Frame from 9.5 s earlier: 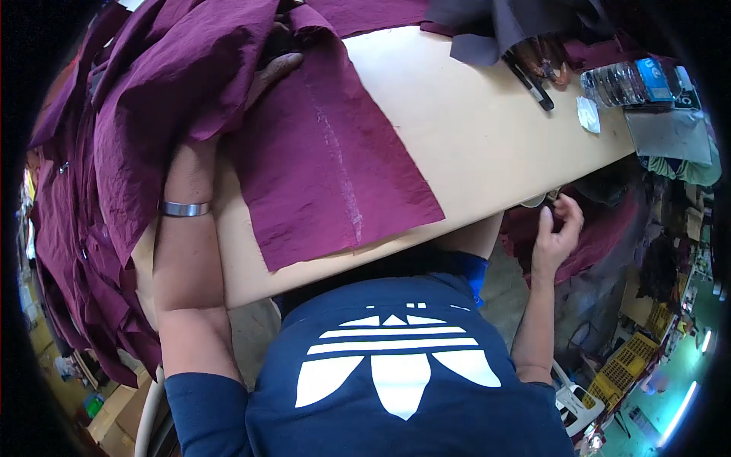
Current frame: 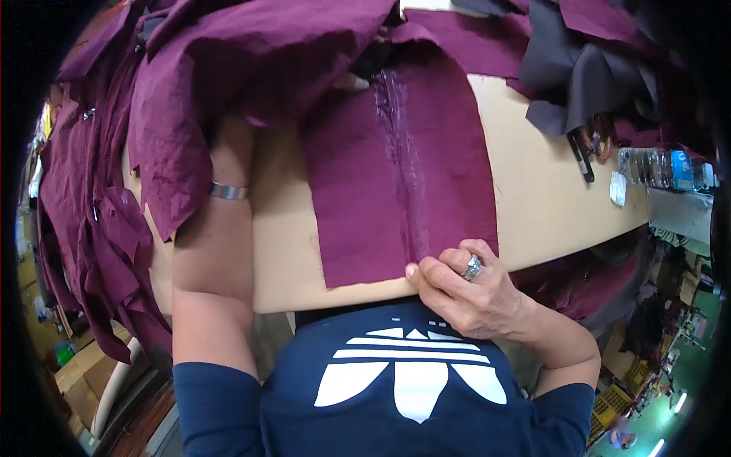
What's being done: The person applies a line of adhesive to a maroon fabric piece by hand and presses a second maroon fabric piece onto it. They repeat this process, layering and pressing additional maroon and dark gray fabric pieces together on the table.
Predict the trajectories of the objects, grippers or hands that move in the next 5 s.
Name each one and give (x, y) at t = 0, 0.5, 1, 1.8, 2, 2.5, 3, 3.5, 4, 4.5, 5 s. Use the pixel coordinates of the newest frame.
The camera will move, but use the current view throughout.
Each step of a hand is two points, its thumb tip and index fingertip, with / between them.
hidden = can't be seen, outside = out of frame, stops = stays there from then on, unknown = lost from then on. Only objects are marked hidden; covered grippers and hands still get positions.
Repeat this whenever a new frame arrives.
maroon garment piece with dark gray lining: (314, 109) (304, 95) (284, 95) (318, 169) (306, 161) (232, 99) (250, 130) (255, 136) (166, 141) (298, 71) (311, 87)
right hand: (430, 290)/(422, 275) (426, 249)/(409, 225) (424, 199)/(424, 131) (583, 117)/(614, 70) (439, 23)/outside (494, 49)/outside (513, 210)/(569, 139) (521, 174)/(531, 130) (208, 206)/(112, 139) (510, 188)/(534, 116) (471, 58)/(492, 0)

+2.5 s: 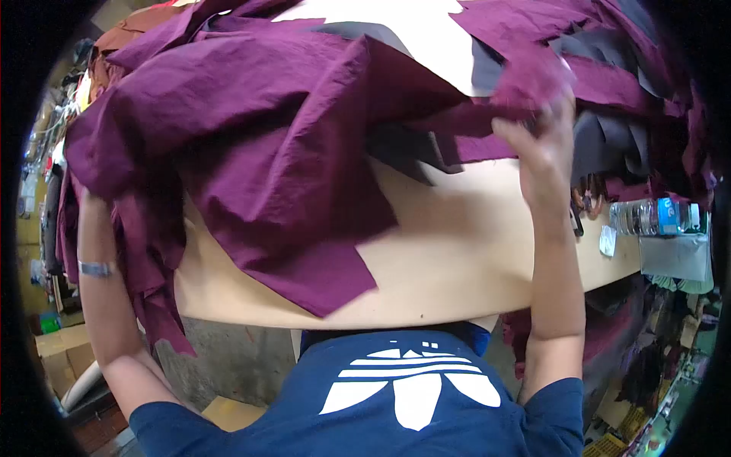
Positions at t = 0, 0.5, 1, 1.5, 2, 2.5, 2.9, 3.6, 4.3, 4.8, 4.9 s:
maroon garment piece with dark gray lining: (291, 143) (306, 172) (299, 175) (223, 161) (340, 125) (350, 141) (359, 143) (341, 154) (340, 131) (352, 144) (355, 145)
left hand: (140, 142)/(135, 129) (83, 160)/(70, 145) (342, 140)/(354, 124) (104, 188)/(116, 164) (445, 48)/(451, 33) (406, 234)/(430, 200) (386, 205)/(398, 195) (388, 160)/(392, 140) (371, 42)/(370, 43) (409, 224)/(412, 202) (396, 217)/(397, 203)
right hand: (495, 131)/(545, 62) (503, 258)/(552, 201) (511, 229)/(518, 195) (292, 226)/(237, 161) (502, 240)/(525, 182) (481, 131)/(502, 80) (472, 127)/(475, 73) (470, 127)/(469, 77) (470, 127)/(471, 77) (474, 126)/(466, 77) (471, 127)/(459, 80)

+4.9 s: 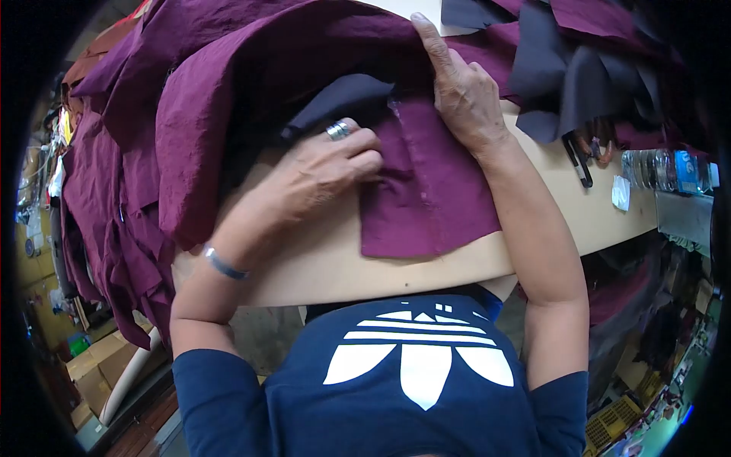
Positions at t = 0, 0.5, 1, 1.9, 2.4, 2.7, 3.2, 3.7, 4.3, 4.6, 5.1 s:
maroon garment piece with dark gray lining: (320, 109) (310, 127) (310, 135) (315, 139) (318, 139) (321, 138) (321, 138) (319, 137) (318, 135) stops
left hand: (366, 179)/(364, 164) (378, 215)/(395, 198) (372, 239)/(407, 216) (386, 254)/(416, 227) (388, 250)/(417, 227) (376, 225)/(401, 194) (373, 203)/(398, 180) (375, 207)/(406, 183) (381, 214)/(410, 198) (362, 168)/(393, 146) (363, 163)/(398, 144)
right hand: (443, 69)/(412, 17) (433, 148)/(441, 74) (457, 202)/(480, 138) unknown

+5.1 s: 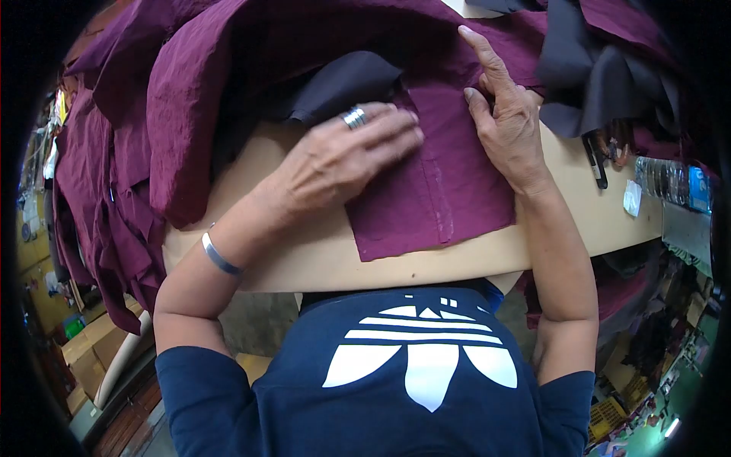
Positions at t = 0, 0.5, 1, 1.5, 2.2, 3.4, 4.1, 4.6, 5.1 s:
maroon garment piece with dark gray lining: (326, 103) (319, 95) (314, 100) (314, 107) (320, 102) (315, 126) (319, 133) (313, 132) (313, 128)
left hand: (374, 142)/(415, 123) (378, 129)/(416, 108) (377, 111)/(398, 94) (376, 122)/(421, 111) (374, 79)/(398, 55) (364, 173)/(393, 152) (361, 169)/(396, 146) (372, 155)/(404, 133) (378, 52)/(365, 33)
right hand: (471, 91)/(467, 26) (473, 96)/(469, 30) (465, 76)/(490, 12) (467, 66)/(476, 10) (428, 233)/(394, 209) (446, 62)/outside (457, 81)/(435, 17) (464, 126)/(450, 95) (419, 180)/(404, 141)

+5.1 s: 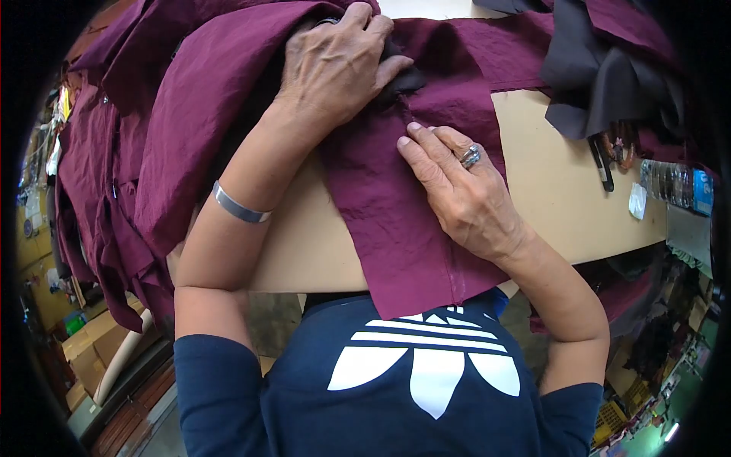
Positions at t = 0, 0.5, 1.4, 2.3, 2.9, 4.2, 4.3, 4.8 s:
maroon garment piece with dark gray lining: (320, 126) (326, 124) (322, 125) (311, 86) (308, 90) (328, 85) stops
left hand: (387, 50)/(374, 30) (380, 26)/(371, 24) (402, 86)/(376, 31) (381, 42)/outside (381, 41)/outside (388, 39)/outside stops
right hand: (428, 180)/(413, 141) (426, 170)/(404, 139) (452, 266)/(430, 243) (394, 223)/(357, 194) (409, 214)/(371, 191) (578, 309)/(571, 281) (574, 284)/(575, 272) (546, 255)/(557, 241)

